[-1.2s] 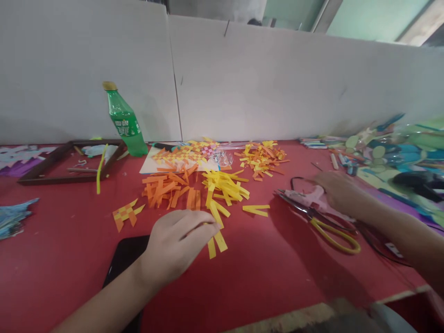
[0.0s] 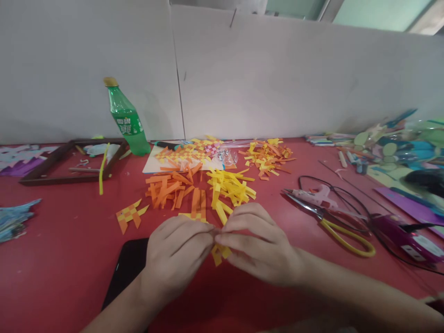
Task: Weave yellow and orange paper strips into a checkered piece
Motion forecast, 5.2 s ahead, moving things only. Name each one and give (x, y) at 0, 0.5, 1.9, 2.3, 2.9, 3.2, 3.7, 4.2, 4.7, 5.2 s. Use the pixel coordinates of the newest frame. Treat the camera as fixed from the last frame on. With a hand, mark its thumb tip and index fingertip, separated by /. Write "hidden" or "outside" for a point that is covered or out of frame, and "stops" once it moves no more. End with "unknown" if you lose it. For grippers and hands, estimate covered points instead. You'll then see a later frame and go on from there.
woven paper piece with yellow tails: (219, 250) (218, 248) (211, 242) (203, 237) (211, 237) (215, 236) (226, 221) (217, 227) (220, 230) (216, 225)
left hand: (210, 236)/(214, 244) (214, 236)/(217, 245) (199, 234)/(209, 230) (197, 227)/(204, 230) (201, 236)/(212, 228) (204, 228)/(216, 225) (219, 234)/(214, 228) (225, 242)/(216, 250) (229, 244)/(222, 254) (221, 236)/(217, 248)
right hand: (226, 248)/(218, 241) (230, 247)/(225, 250) (233, 239)/(247, 241) (303, 144)/(295, 152) (216, 248)/(224, 264) (222, 246)/(229, 258) (232, 235)/(231, 245) (230, 238)/(232, 250) (227, 241)/(235, 253) (230, 238)/(226, 237)

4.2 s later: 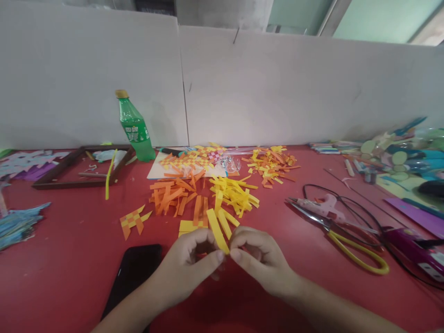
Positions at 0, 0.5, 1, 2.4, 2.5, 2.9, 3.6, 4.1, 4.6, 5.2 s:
woven paper piece with yellow tails: (219, 236) (222, 240) (217, 234) (217, 240) (216, 242) (218, 245) (225, 243) (218, 239) (217, 238) hidden
left hand: (227, 252)/(218, 261) (231, 255)/(223, 265) (222, 246)/(219, 258) (216, 255)/(211, 270) (214, 258)/(211, 272) (215, 264)/(215, 275) (223, 262)/(221, 273) (216, 251)/(213, 263) (222, 254)/(215, 266) (193, 227)/(193, 218)
right hand: (231, 248)/(233, 262) (229, 252)/(237, 265) (232, 248)/(227, 247) (230, 255)/(225, 259) (230, 255)/(225, 261) (230, 257)/(234, 275) (222, 262)/(231, 260) (230, 236)/(227, 255) (223, 252)/(228, 259) (275, 174)/(274, 178)

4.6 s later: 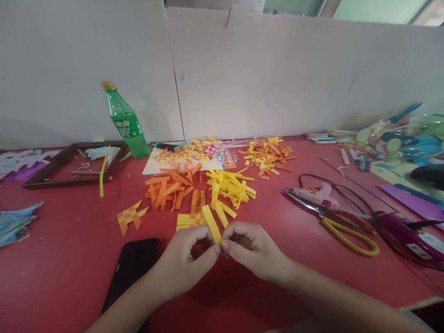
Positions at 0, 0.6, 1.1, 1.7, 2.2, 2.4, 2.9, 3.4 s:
checkered paper piece with orange and yellow tails: (195, 219) (195, 222) (196, 225) (221, 239) (224, 241) stops
left hand: (219, 245)/(212, 257) (190, 220)/(190, 211) (193, 229)/(191, 217) (214, 238)/(207, 225) (220, 242)/(198, 200) (221, 241)/(205, 205) (224, 244)/(204, 200) (219, 231)/(216, 215)
right hand: (220, 242)/(225, 249) (271, 165)/(270, 169) (239, 214)/(232, 215) (228, 236)/(237, 208) (238, 227)/(254, 197) (238, 232)/(251, 203) (237, 230)/(239, 218) (239, 230)/(232, 226)

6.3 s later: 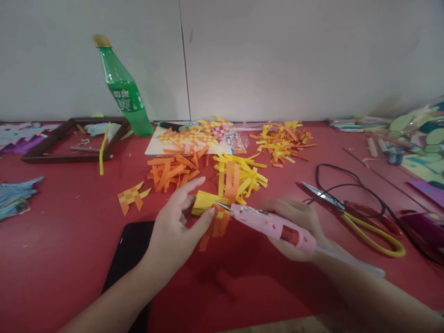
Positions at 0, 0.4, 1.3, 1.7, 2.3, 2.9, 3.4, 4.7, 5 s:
pink hot glue gun: (274, 226) (273, 225) (274, 226) (273, 228) (275, 227) (275, 225) (305, 199) (323, 206) (323, 206)
checkered paper piece with orange and yellow tails: (220, 208) (220, 209) (220, 208) (220, 209) (220, 209) (221, 209) (223, 206) (231, 227) (232, 228)
left hand: (215, 208)/(204, 180) (214, 209)/(205, 182) (213, 211)/(208, 190) (211, 210)/(210, 198) (211, 211)/(213, 201) (212, 211)/(215, 201) (213, 205)/(211, 191) (229, 224)/(219, 202) (230, 224)/(218, 201)
right hand: (266, 226)/(261, 217) (266, 228)/(263, 218) (267, 228)/(266, 222) (266, 227)/(267, 222) (267, 227)/(268, 223) (268, 225)/(268, 221) (329, 204)/(307, 191) (236, 223)/(256, 219) (236, 225)/(254, 220)

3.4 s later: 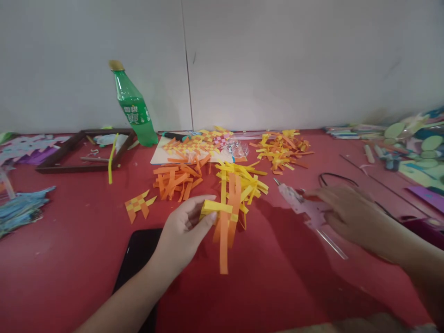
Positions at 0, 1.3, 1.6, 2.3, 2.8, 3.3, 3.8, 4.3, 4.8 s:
pink hot glue gun: (305, 205) (319, 212) stops
checkered paper piece with orange and yellow tails: (226, 213) (234, 233) (235, 234) (233, 237) (232, 232) (232, 232) (233, 226) (226, 234) (225, 232)
left hand: (217, 212)/(214, 198) (232, 230)/(222, 208) (233, 230)/(221, 208) (232, 233)/(221, 216) (232, 229)/(223, 212) (231, 225)/(220, 207) (208, 203)/(228, 217) (227, 219)/(218, 209) (225, 219)/(216, 202)
right hand: (329, 210)/(307, 197) (239, 229)/(258, 225) (239, 231)/(256, 226) (240, 233)/(253, 229) (241, 229)/(251, 223) (255, 224)/(249, 223) (243, 224)/(243, 228) (243, 226)/(237, 220) (242, 243)/(231, 235)

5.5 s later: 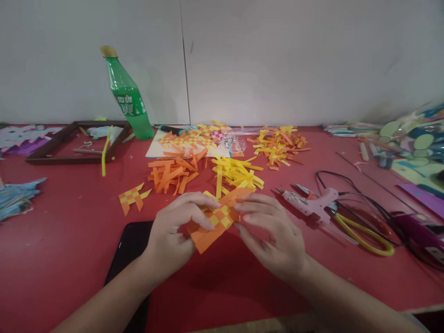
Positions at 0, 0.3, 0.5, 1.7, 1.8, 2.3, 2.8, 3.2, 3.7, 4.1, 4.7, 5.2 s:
checkered paper piece with orange and yellow tails: (221, 219) (221, 226) (222, 223) (222, 226) (221, 226) (222, 226) (220, 224) (220, 223) (224, 228) (225, 229) (220, 223) (220, 222)
left hand: (215, 223)/(212, 230) (223, 220)/(220, 208) (223, 217)/(219, 212) (222, 223)/(219, 209) (223, 225)/(221, 209) (220, 224)/(220, 208) (218, 217)/(215, 201) (221, 221)/(218, 205) (222, 224)/(218, 202) (227, 223)/(212, 194) (222, 219)/(206, 189) (221, 224)/(208, 191)
right hand: (243, 223)/(240, 221) (241, 217)/(236, 212) (231, 229)/(230, 215) (228, 226)/(224, 219) (228, 225)/(223, 220) (231, 218)/(226, 219) (235, 218)/(224, 213) (235, 225)/(222, 218) (233, 218)/(231, 212) (233, 219)/(237, 211) (233, 223)/(237, 225) (231, 229)/(224, 229)

